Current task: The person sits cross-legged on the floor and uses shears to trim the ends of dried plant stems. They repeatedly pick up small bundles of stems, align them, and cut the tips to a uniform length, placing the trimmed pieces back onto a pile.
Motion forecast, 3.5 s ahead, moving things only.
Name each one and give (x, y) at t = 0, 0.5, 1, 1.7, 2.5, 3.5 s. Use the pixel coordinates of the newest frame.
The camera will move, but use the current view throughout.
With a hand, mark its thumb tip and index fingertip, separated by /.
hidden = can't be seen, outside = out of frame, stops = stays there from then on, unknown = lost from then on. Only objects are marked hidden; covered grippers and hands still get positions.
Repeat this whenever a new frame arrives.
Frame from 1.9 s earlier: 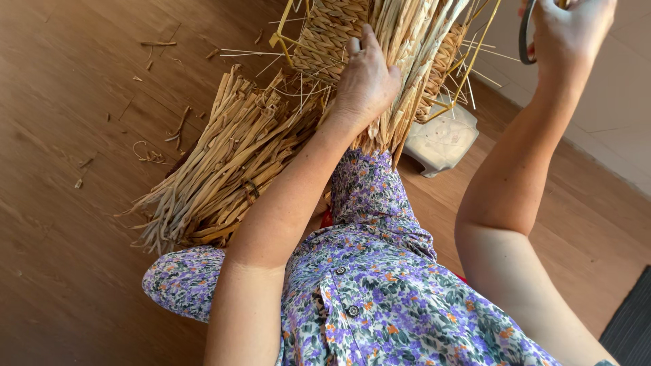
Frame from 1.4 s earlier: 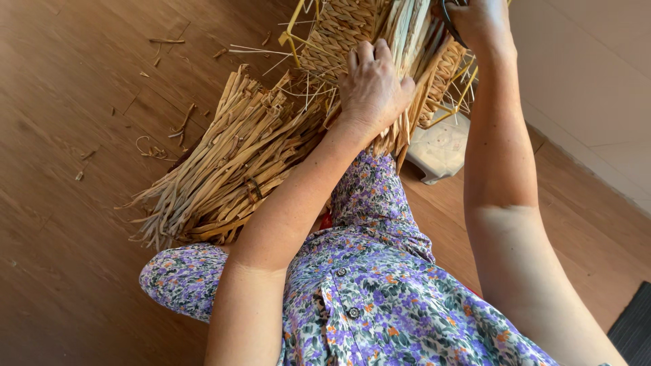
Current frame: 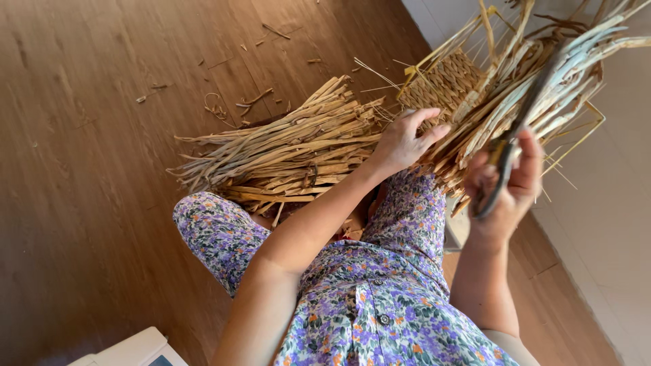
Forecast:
metal shears: (512, 137) (369, 161) (364, 171) (366, 171) (362, 170) (340, 171)
small bunch of dried yellow stems: hidden hidden hidden (309, 134) (324, 177) (320, 176)
left hand: (446, 130)/(436, 112) (332, 161)/(335, 154) (260, 175)/(259, 170) (325, 137)/(323, 132) (307, 188)/(319, 188) (321, 165)/(323, 158)
right hand: (491, 164)/(513, 130) (365, 176)/(371, 150) (359, 181)/(364, 167) (361, 180)/(367, 166) (357, 195)/(360, 161) (329, 203)/(343, 160)

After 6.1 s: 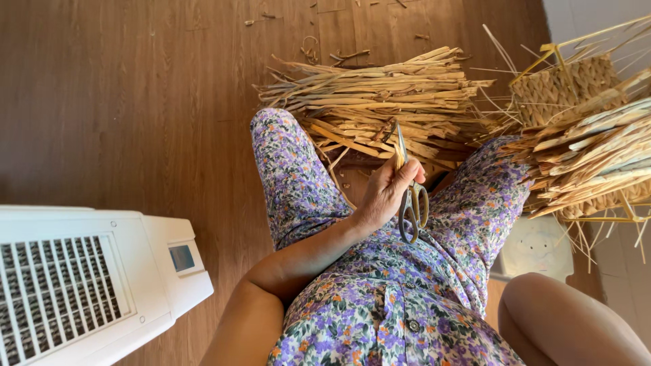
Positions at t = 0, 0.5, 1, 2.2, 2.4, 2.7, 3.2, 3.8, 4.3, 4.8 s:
metal shears: (406, 181) (404, 190) (400, 185) (430, 151) (433, 150) (444, 151) (457, 146) (459, 138) (458, 140) (442, 153)
small bunch of dried yellow stems: (397, 166) (396, 175) (392, 169) (379, 171) (385, 174) (350, 140) (333, 43) (390, 102) (415, 94) (396, 144)
left hand: (410, 166)/(418, 174) (407, 174)/(416, 184) (402, 169)/(412, 178) (387, 151)/(404, 150) (398, 157)/(413, 154) (355, 128)/(372, 111) (355, 58)/(354, 50) (416, 102)/(414, 87) (427, 94)/(426, 91) (405, 147)/(410, 144)

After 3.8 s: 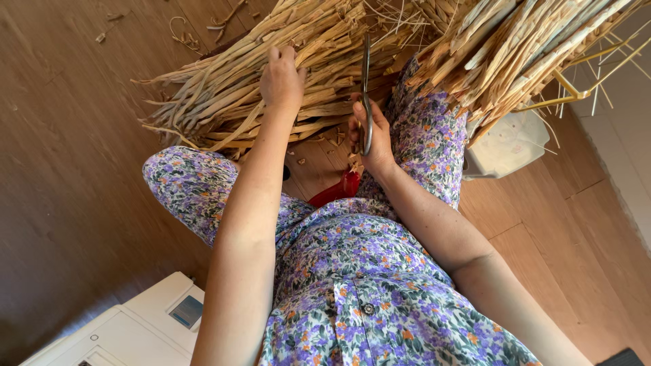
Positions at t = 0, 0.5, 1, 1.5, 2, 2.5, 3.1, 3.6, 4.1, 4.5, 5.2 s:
metal shears: (365, 98) (364, 103) (331, 170) (300, 191) (303, 191) (310, 187) (326, 132) (331, 122) stops
small bunch of dried yellow stems: (277, 86) (283, 88) (276, 187) (254, 198) (262, 204) (270, 193) (246, 221) (229, 231) (207, 257) (178, 299) outside
left hand: (305, 70)/(292, 56) (295, 82)/(293, 77) (285, 187)/(292, 176) (268, 187)/(255, 181) (280, 197)/(279, 192) (282, 183)/(285, 185) (251, 197)/(241, 191) (233, 214)/(233, 199) (217, 232)/(225, 215) (189, 276)/(202, 246) outside
right hand: (356, 105)/(353, 98) (355, 112)/(352, 100) (320, 202)/(316, 145) (289, 232)/(295, 173) (287, 233)/(299, 171) (296, 213)/(302, 173) (311, 146)/(314, 129) (320, 134)/(322, 123) stops

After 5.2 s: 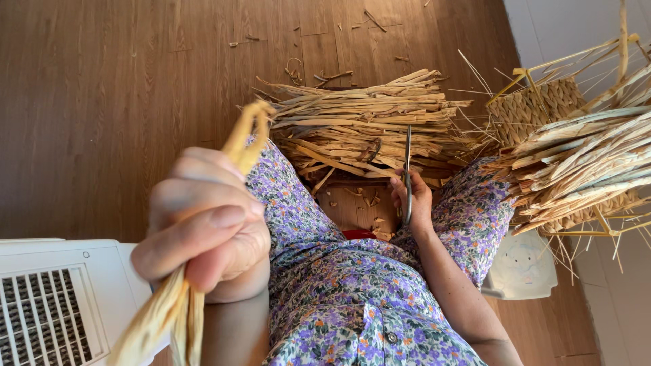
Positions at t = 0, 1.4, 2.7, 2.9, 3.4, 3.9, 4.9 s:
metal shears: (407, 175) (430, 162) (417, 178) (423, 176) (419, 183) (418, 186) (432, 172)
small bunch of dried yellow stems: (203, 229) (383, 119) (362, 164) (370, 156) (388, 175) (386, 180) (314, 95)
left hand: (210, 286)/(226, 220) (408, 119)/(407, 108) (365, 168)/(354, 158) (379, 156)/(380, 136) (400, 178)/(403, 162) (395, 182)/(398, 171) (344, 95)/(339, 94)
right hand: (393, 179)/(396, 174) (417, 160)/(416, 160) (401, 179)/(407, 171) (399, 187)/(417, 163) (387, 211)/(422, 166) (386, 210)/(423, 175) (417, 169)/(420, 169)

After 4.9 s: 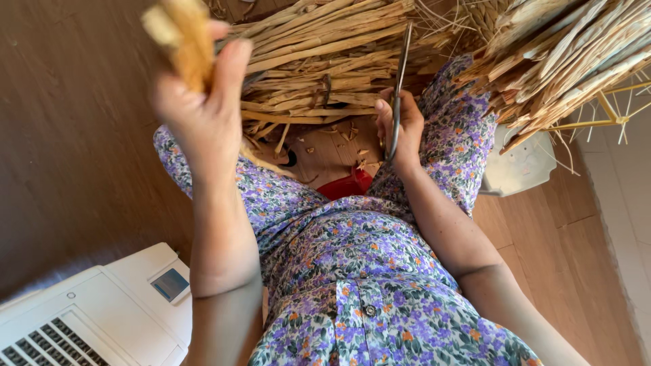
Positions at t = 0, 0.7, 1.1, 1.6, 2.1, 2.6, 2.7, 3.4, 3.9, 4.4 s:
metal shears: (397, 97) (394, 89) (388, 101) (347, 137) (339, 147) (336, 154) (336, 154) (342, 151) (353, 150) (354, 155)
small bunch of dried yellow stems: (193, 61) (319, 57) (313, 74) (290, 133) (286, 147) (281, 148) (283, 146) (295, 146) (308, 147) (310, 144)
left hand: (234, 47)/(232, 45) (351, 43)/(339, 25) (326, 79)/(328, 67) (314, 132)/(301, 110) (307, 146)/(311, 144) (300, 148)/(306, 138) (303, 148)/(309, 138) (314, 147)/(323, 148) (330, 149)/(339, 147) (331, 150)/(342, 146)
right hand: (379, 99)/(382, 96) (376, 92)/(379, 90) (363, 113)/(375, 88) (322, 166)/(348, 117) (312, 187)/(340, 124) (311, 194)/(337, 132) (311, 195)/(337, 132) (314, 193)/(345, 133) (319, 194)/(354, 129) (324, 194)/(349, 134)

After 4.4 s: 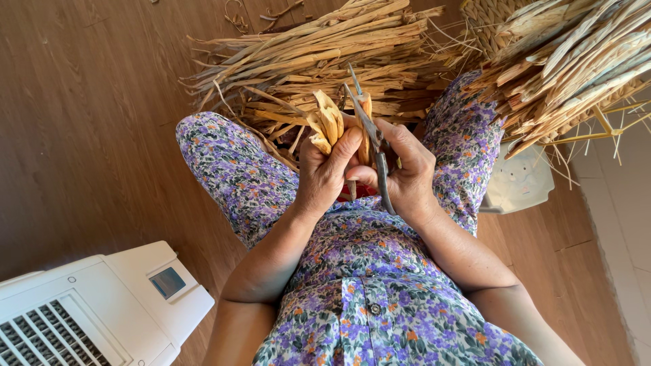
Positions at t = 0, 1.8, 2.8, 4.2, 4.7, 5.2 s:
metal shears: (376, 140) (400, 99) (400, 92) (358, 134) (354, 146) (354, 145)
small bunch of dried yellow stems: (336, 128) hidden (337, 50) (304, 141) (286, 141) (297, 143)
right hand: (346, 177)/(372, 121) (385, 106)/(385, 104) (385, 96)/(384, 95) (330, 169)/(357, 113) (328, 186)/(351, 123) (326, 182)/(353, 122)

